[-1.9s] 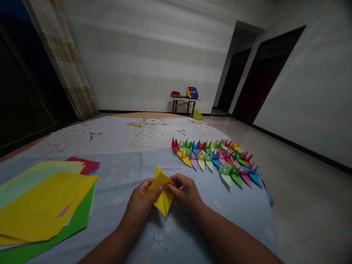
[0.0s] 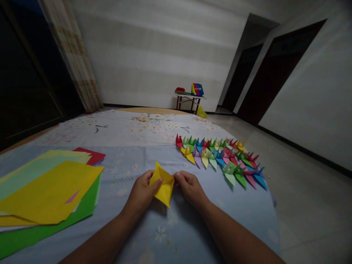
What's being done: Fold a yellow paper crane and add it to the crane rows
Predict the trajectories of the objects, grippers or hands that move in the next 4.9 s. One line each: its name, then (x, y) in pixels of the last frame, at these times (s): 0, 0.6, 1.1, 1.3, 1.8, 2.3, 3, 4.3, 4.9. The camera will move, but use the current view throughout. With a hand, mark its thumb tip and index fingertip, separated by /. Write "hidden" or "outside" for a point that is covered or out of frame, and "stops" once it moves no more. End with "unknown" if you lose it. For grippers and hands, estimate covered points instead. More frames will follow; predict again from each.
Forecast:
left hand: (165, 178)/(164, 175) (166, 181)/(167, 175) (165, 181)/(166, 175) (169, 182)/(168, 175) (168, 179)/(167, 179) (165, 176)/(164, 177) (166, 177)/(159, 172) (165, 176)/(164, 179) (165, 175)/(158, 172)
right hand: (176, 174)/(171, 182) (175, 182)/(173, 182) (175, 181)/(173, 181) (175, 180)/(174, 181) (177, 179)/(176, 178) (174, 181)/(170, 178) (170, 182)/(171, 178) (169, 184)/(169, 179) (168, 186)/(169, 180)

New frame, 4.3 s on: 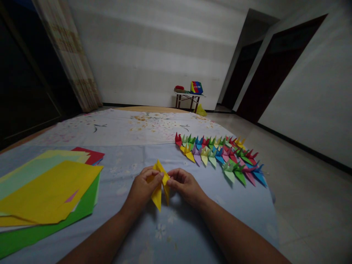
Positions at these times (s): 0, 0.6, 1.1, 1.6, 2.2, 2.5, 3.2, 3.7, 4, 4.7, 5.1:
partly folded yellow paper crane: (159, 184) (158, 183) (158, 184) (158, 187) (161, 184) (162, 184) (162, 189) (162, 191) (161, 194) (165, 189) (164, 190)
left hand: (164, 174)/(163, 178) (164, 174)/(157, 170) (167, 176)/(158, 166) (166, 175)/(160, 168) (167, 174)/(163, 170) (165, 173)/(160, 167) (166, 175)/(165, 178) (167, 176)/(165, 179) (168, 177)/(165, 181) (167, 178)/(171, 178) (169, 180)/(171, 179)
right hand: (168, 182)/(168, 177) (167, 184)/(168, 178) (166, 187)/(167, 181) (165, 188)/(166, 183) (169, 180)/(170, 181) (170, 178)/(170, 181) (169, 181)/(170, 184) (167, 184)/(168, 180) (170, 180)/(168, 175) (173, 177)/(175, 178) (173, 180)/(172, 182)

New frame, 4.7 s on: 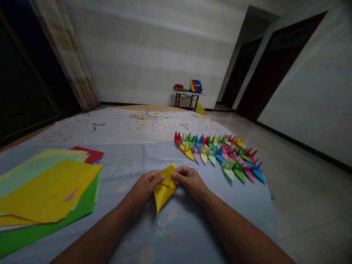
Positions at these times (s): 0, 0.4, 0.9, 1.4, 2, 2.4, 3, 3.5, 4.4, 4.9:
partly folded yellow paper crane: (165, 187) (164, 188) (166, 185) (168, 187) (169, 183) (170, 179) (165, 182) (169, 184) (173, 183) (169, 189)
left hand: (167, 176)/(171, 176) (168, 178)/(171, 177) (171, 179)/(172, 177) (171, 184)/(172, 179) (168, 177)/(169, 174) (167, 175)/(169, 173) (165, 176)/(166, 175) (167, 181)/(168, 186) (167, 175)/(167, 175) (168, 177)/(163, 175)

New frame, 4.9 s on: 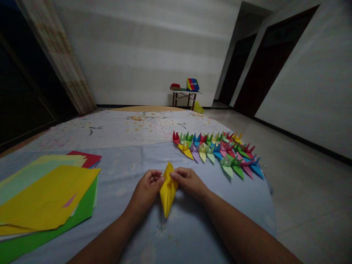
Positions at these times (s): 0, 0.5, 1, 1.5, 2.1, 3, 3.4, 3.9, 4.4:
left hand: (166, 178)/(162, 176) (166, 183)/(163, 184) (164, 189)/(168, 188) (163, 193)/(169, 191) (165, 202)/(174, 194) stops
right hand: (171, 174)/(171, 180) (171, 179)/(173, 182) (170, 178)/(170, 179) (174, 182)/(175, 183) (171, 184)/(174, 183) (168, 177)/(171, 179) (169, 173)/(173, 174) (168, 178)/(172, 175) (170, 173)/(167, 170)

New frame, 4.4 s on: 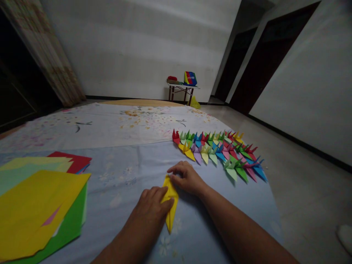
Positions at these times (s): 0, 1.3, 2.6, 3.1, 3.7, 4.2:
left hand: (168, 209)/(175, 203) (169, 207)/(175, 202) (165, 206)/(172, 195) (165, 207)/(172, 193) (165, 205)/(169, 190) (165, 208)/(169, 191)
right hand: (171, 177)/(168, 174) (171, 175)/(171, 176) (165, 179)/(170, 176) (174, 168)/(176, 171) (173, 191)/(175, 188) (172, 194)/(175, 187)

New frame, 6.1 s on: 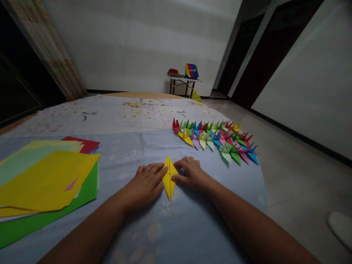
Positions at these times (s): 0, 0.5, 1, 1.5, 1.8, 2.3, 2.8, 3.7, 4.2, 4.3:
left hand: (163, 183)/(170, 170) (167, 185)/(170, 170) (167, 186)/(171, 169) (168, 186)/(171, 169) (168, 185)/(170, 169) (168, 186)/(169, 169) (170, 194)/(169, 170) (170, 197)/(168, 168) (169, 196)/(168, 178) (169, 196)/(169, 177)
right hand: (172, 179)/(174, 167) (172, 180)/(174, 168) (171, 181)/(173, 166) (171, 181)/(173, 167) (172, 181)/(173, 167) (172, 181)/(173, 166) (172, 181)/(174, 165) (166, 188)/(169, 177) (166, 187)/(168, 176) (166, 186)/(167, 174)

